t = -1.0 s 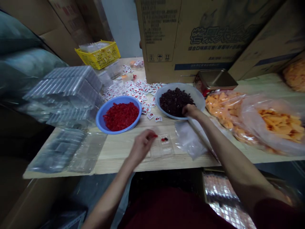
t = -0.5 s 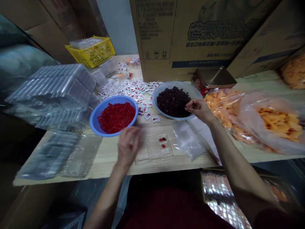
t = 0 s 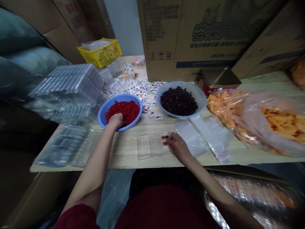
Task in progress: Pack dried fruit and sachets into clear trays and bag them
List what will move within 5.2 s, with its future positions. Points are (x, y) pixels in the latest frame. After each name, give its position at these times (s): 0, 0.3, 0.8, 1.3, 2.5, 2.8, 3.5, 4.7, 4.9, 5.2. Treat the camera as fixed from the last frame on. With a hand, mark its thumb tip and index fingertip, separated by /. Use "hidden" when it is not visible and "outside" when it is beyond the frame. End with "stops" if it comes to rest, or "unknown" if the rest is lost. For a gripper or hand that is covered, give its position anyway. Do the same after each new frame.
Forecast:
orange dried mango slice: hidden hidden hidden hidden hidden hidden hidden hidden outside (209, 136)
dark dried fruit piece: (180, 128) (169, 143) (171, 142) stops
red dried fruit pieces: hidden hidden (130, 116) (168, 148) hidden hidden (171, 149) stops
left hand: (125, 124)/(124, 121) (125, 122)/(127, 120) (131, 118)/(133, 116) (169, 151)/(171, 150) (153, 139)/(155, 133) (154, 117)/(155, 114) (157, 147)/(159, 150) unknown
right hand: (169, 142)/(167, 145) (173, 145)/(169, 143) (177, 153)/(173, 151) (172, 152)/(168, 150) (159, 145)/(155, 140) (158, 147)/(154, 139) (168, 163)/(163, 158) (292, 117)/(290, 124) outside (214, 137)/(216, 136)

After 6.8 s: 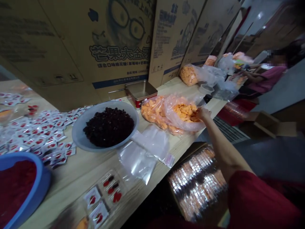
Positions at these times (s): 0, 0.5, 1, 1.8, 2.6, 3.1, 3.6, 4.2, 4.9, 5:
orange dried mango slice: hidden hidden (198, 116) outside (69, 227) (73, 217) stops
right hand: (195, 113)/(196, 112) (194, 108)/(195, 110) (196, 112)/(195, 113) (73, 218)/(76, 213) (79, 221)/outside (79, 216)/(71, 219) (92, 218)/(81, 220) (103, 227)/(107, 212) outside outside

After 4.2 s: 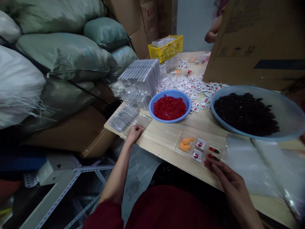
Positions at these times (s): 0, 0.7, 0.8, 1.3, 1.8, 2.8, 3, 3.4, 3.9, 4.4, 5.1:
clear plastic compartment tray: (199, 150) (199, 150) (199, 150) (199, 150) (197, 147) (195, 160) (183, 147) (180, 146) (186, 147) (200, 150) (216, 162)
clear plastic tray lid: (139, 124) (139, 124) (139, 126) (198, 154) (198, 146) (199, 160) (186, 147) (182, 146) (189, 146) (204, 150) (221, 163)
clear plastic bag: (248, 167) (248, 167) (248, 167) (248, 167) (248, 167) (248, 167) (247, 159) (244, 159) (244, 158) stops
orange dried mango slice: (184, 147) (184, 147) (184, 147) (184, 147) (184, 147) (183, 164) (173, 156) (171, 155) (177, 155) (190, 158) (203, 169)
orange dried mango slice: (188, 141) (188, 141) (188, 141) (188, 141) (188, 141) (183, 152) (172, 145) (168, 144) (175, 144) (187, 147) (201, 156)
small white and red sachet: (201, 144) (201, 144) (201, 144) (201, 144) (201, 144) (196, 152) (183, 142) (179, 140) (186, 140) (200, 143) (216, 156)
small white and red sachet: (197, 155) (197, 155) (197, 155) (197, 155) (197, 155) (197, 168) (186, 155) (183, 153) (191, 155) (205, 159) (221, 173)
left hand: (144, 128)/(143, 131) (137, 129)/(139, 128) (141, 136)/(143, 137) (175, 140)/(175, 135) (185, 130)/(185, 127) (187, 158)/(186, 151) (178, 151)/(178, 144) (174, 150)/(175, 143) (181, 150)/(181, 143) (195, 152)/(195, 145) (212, 163)/(208, 155)
right hand: (212, 166)/(208, 161) (200, 167)/(196, 162) (189, 164)/(185, 156) (222, 164)/(228, 154) (219, 156)/(224, 149) (226, 162)/(228, 153) (235, 171)/(235, 166) (244, 173)/(244, 175) (248, 170)/(247, 174) (250, 169)/(249, 175) (247, 163)/(246, 165)

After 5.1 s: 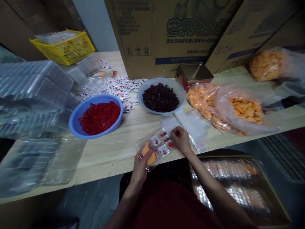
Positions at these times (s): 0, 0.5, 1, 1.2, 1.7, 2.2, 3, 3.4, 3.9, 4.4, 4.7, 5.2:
clear plastic compartment tray: (158, 146) (162, 148) (162, 140) (163, 139) (152, 141) (161, 147) (168, 140) (170, 138) (168, 142) (171, 144) (174, 146) (167, 152)
clear plastic tray lid: (158, 146) (162, 147) (162, 139) (162, 139) (152, 141) (161, 147) (168, 139) (170, 137) (168, 141) (172, 144) (175, 146) (167, 152)
clear plastic bag: (172, 130) (171, 129) (171, 129) (172, 129) (168, 130) (171, 131) (173, 130) (174, 130) (172, 134) (175, 136) (175, 146) (166, 154)
orange dried mango slice: (152, 158) (154, 158) (156, 153) (157, 151) (150, 154) (157, 161) (164, 152) (165, 150) (166, 156) hidden hidden hidden
orange dried mango slice: (146, 149) (150, 149) (150, 144) (151, 142) (141, 147) (151, 154) (158, 143) (159, 142) (158, 147) hidden hidden hidden
small white and red sachet: (155, 141) (161, 142) (159, 136) (160, 135) (149, 135) (159, 143) (167, 136) (167, 135) hidden hidden hidden hidden
small white and red sachet: (163, 151) (167, 154) (167, 145) (168, 143) (160, 143) (168, 152) (174, 146) (175, 144) hidden hidden hidden hidden
left hand: (153, 150)/(151, 144) (157, 151)/(157, 147) (156, 145)/(156, 140) (157, 143)/(157, 140) (148, 147)/(145, 141) (157, 155)/(154, 148) (166, 144)/(164, 141) (167, 142)/(165, 140) (167, 147)/(167, 145) unknown
right hand: (174, 134)/(173, 135) (172, 127)/(172, 130) (179, 133)/(177, 133) (180, 136)/(179, 136) (173, 135)/(175, 137) (174, 134)/(175, 135) (179, 136)/(180, 135) (182, 143)/(184, 143) (175, 148)/(177, 152) (171, 154)/(172, 158) (167, 161)/(171, 166) (162, 172)/(154, 167)

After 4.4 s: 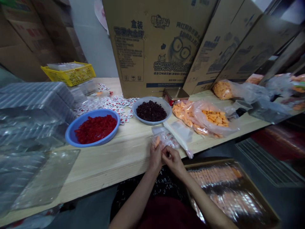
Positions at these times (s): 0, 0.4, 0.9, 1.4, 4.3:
clear plastic compartment tray: (163, 146) (166, 147) (160, 151) (160, 160) hidden
clear plastic tray lid: (163, 145) (166, 146) (160, 151) (160, 159) hidden
clear plastic bag: (165, 138) (166, 146) (159, 152) (160, 159) hidden
right hand: (163, 154)/(165, 157) (160, 160)/(164, 164) (157, 172)/(150, 164) (169, 155)/(169, 146) (147, 176)/(139, 167)

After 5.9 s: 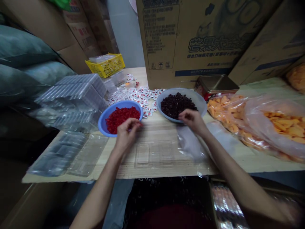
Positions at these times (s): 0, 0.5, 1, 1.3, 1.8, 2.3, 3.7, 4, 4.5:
red dried fruit piece: (141, 125) (162, 143) (162, 143) (162, 143) (162, 143) (162, 143) (162, 143) (162, 143) hidden
dark dried fruit piece: (185, 117) (165, 142) stops
red dried fruit piece: hidden hidden hidden hidden (120, 119) (165, 149) (162, 149) stops
dark dried fruit piece: hidden hidden hidden hidden (185, 110) (168, 147) stops
red dried fruit pieces: hidden hidden hidden hidden hidden hidden (139, 124) (168, 157) (164, 155)
left hand: (139, 126)/(140, 123) (156, 138)/(158, 137) (126, 130)/(126, 128) (127, 128)/(126, 128) (122, 117)/(121, 115) (166, 151)/(168, 152) (140, 124)/(141, 121) (168, 158)/(171, 157) (161, 142)/(164, 140)
right hand: (179, 119)/(178, 119) (173, 141)/(171, 141) (185, 117)/(184, 113) (186, 118)/(183, 117) (186, 111)/(185, 111) (170, 149)/(168, 151) (180, 157)/(176, 157) (174, 160)/(171, 157) (173, 158)/(169, 156)

